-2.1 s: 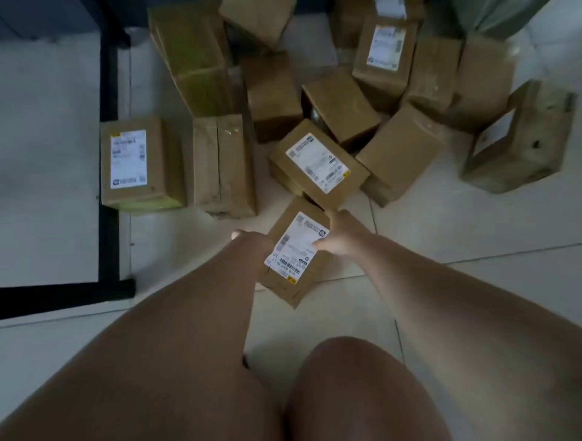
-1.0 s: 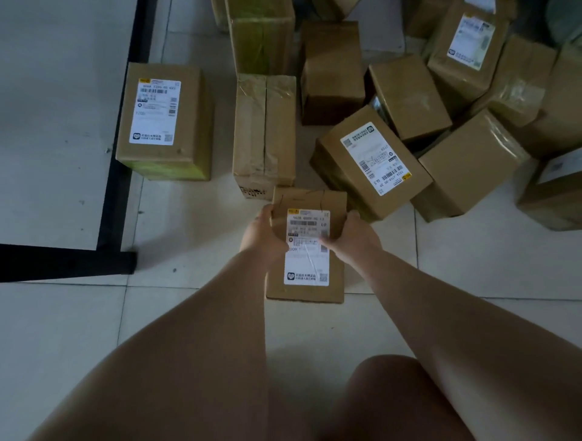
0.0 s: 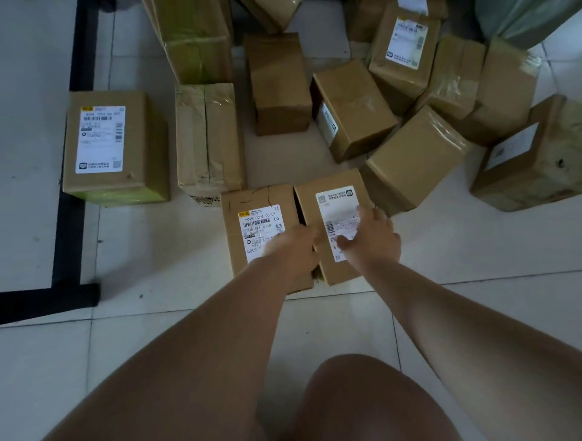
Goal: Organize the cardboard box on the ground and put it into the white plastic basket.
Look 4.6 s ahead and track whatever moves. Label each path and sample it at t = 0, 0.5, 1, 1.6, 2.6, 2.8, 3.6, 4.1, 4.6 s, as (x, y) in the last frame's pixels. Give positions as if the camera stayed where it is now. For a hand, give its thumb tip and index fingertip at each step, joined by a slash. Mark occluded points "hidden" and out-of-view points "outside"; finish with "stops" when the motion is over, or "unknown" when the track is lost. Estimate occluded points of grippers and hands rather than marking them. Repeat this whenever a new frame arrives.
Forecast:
labelled cardboard box with yellowish taped sides: (338, 224) (363, 261) (369, 273) (347, 237) stops
cardboard box with taped seam and label: (209, 143) (209, 143) (209, 135) (163, 164) (185, 187) (192, 192) (152, 244) (133, 276) (148, 188)
left hand: (311, 249)/(317, 239) (343, 265)/(347, 224) (253, 182)/(254, 149) (194, 215)/(200, 180) (194, 218)/(201, 206) (149, 219)/(148, 204) (143, 285)/(110, 255) (138, 283)/(142, 297) (121, 193)/(101, 178)
right hand: (337, 236)/(356, 206) (365, 253)/(380, 232) (346, 242)/(393, 244) (247, 284)/(237, 234) (206, 219)/(224, 211) (199, 225)/(236, 191) (178, 257)/(168, 246) (153, 287)/(177, 232) (168, 187)/(200, 177)

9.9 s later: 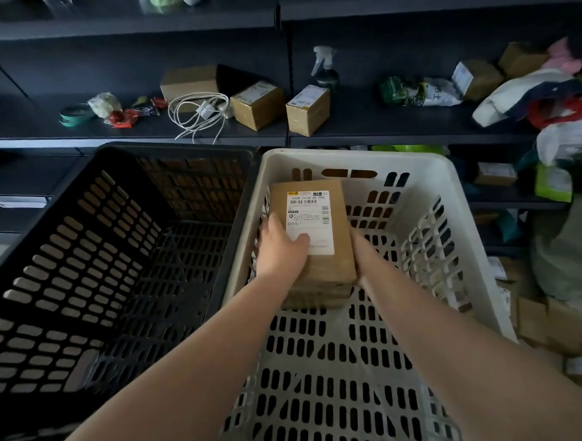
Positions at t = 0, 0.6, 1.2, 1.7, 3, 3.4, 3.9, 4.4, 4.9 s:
cardboard box with taped seam and label: (311, 232) (298, 223) (298, 223) hidden hidden hidden hidden hidden hidden
cardboard box with clear tape and label: hidden hidden (533, 382) (533, 382) (523, 377) (521, 360) (518, 354) (498, 355) (497, 356)
left hand: (302, 231)/(279, 210) (444, 302)/(440, 267) outside outside (508, 369)/(495, 356) (503, 351)/(488, 356) (507, 356)/(496, 351) (484, 360)/(481, 354) (459, 370)/(453, 359)
right hand: (340, 221)/(319, 232) (578, 345)/(571, 321) outside outside (520, 375)/(531, 385) (519, 378)/(520, 364) (517, 360)/(522, 355) (483, 377)/(482, 360) (484, 381)/(481, 362)

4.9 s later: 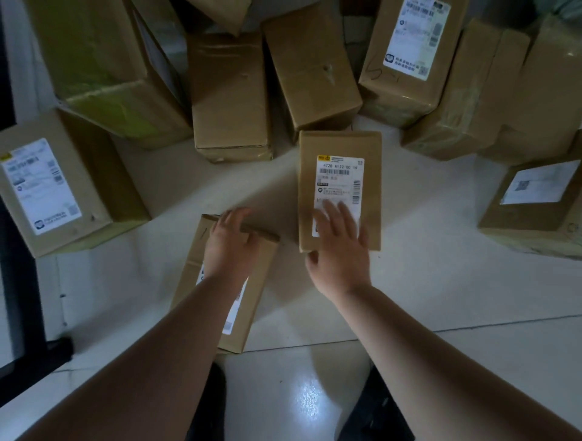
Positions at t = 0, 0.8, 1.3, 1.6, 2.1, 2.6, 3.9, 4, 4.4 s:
cardboard box with creased label and pen marks: (226, 282) (216, 312) stops
brown cardboard box with white label: (230, 95) (238, 131) (254, 162) (261, 174) (200, 171) (230, 169) (372, 201) (369, 200) (455, 73)
left hand: (250, 233)/(251, 207) (245, 188)/(247, 151) (247, 191)/(223, 156) (267, 186)/(240, 152) (222, 171)/(209, 195) (193, 169)/(204, 161) (324, 193)/(317, 205) (326, 187)/(344, 208) outside/(399, 89)
right hand: (309, 249)/(314, 207) (255, 203)/(256, 160) (271, 191)/(286, 182) (277, 198)/(285, 181) (215, 182)/(224, 161) (211, 219)/(209, 189) (432, 191)/(414, 205) (423, 211)/(406, 217) outside/(510, 140)

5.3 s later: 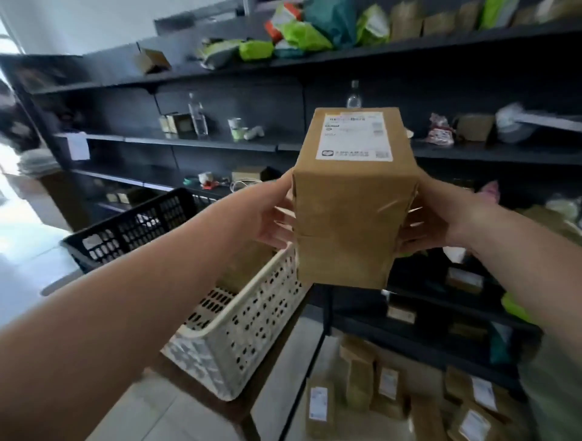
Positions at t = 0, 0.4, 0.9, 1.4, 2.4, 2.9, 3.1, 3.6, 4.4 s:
cardboard box with clear tape and label: (344, 259) (209, 247) (233, 238) (258, 250) (244, 278) (244, 278) (244, 278) hidden hidden
brown cardboard box with white label: (355, 168) (226, 161) (256, 183) (281, 203) (262, 243) (262, 243) (262, 243) hidden hidden
left hand: (301, 188)/(301, 215) (166, 177)/(177, 207) (205, 176)/(206, 207) (240, 197)/(241, 217) (249, 228)/(253, 230) (332, 307)/(334, 310) (347, 326)/(345, 331) (329, 353)/(333, 356) (347, 384)/(338, 373)
right hand: (386, 159)/(382, 211) (218, 149)/(238, 199) (253, 181)/(253, 207) (273, 191)/(268, 218) (266, 251)/(266, 257) (383, 368)/(393, 380) (409, 388)/(412, 393) (389, 370)/(393, 380) (355, 391)/(358, 373)

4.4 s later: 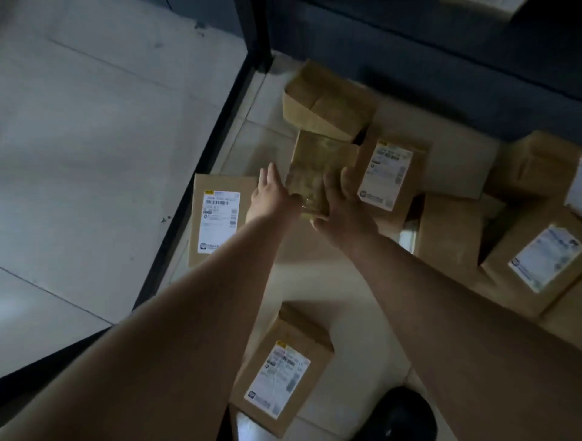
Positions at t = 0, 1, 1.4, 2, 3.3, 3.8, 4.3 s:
cardboard box with yellow-green tape: (318, 173) (317, 251) (322, 238) (303, 239) (294, 252) stops
labelled cardboard box with yellow-green bottom edge: (220, 220) (220, 220) (220, 220) (220, 220) (220, 220) (222, 224) (209, 239)
left hand: (293, 196)/(274, 167) (301, 301)/(291, 273) (312, 290)/(299, 261) (283, 266)/(292, 260) (275, 287)/(275, 266) (209, 238)/(195, 236) (205, 276)/(177, 262)
right hand: (312, 214)/(326, 168) (318, 302)/(345, 277) (327, 276)/(346, 268) (314, 270)/(334, 242) (318, 292)/(332, 262) (239, 262)/(250, 248) (231, 273)/(264, 249)

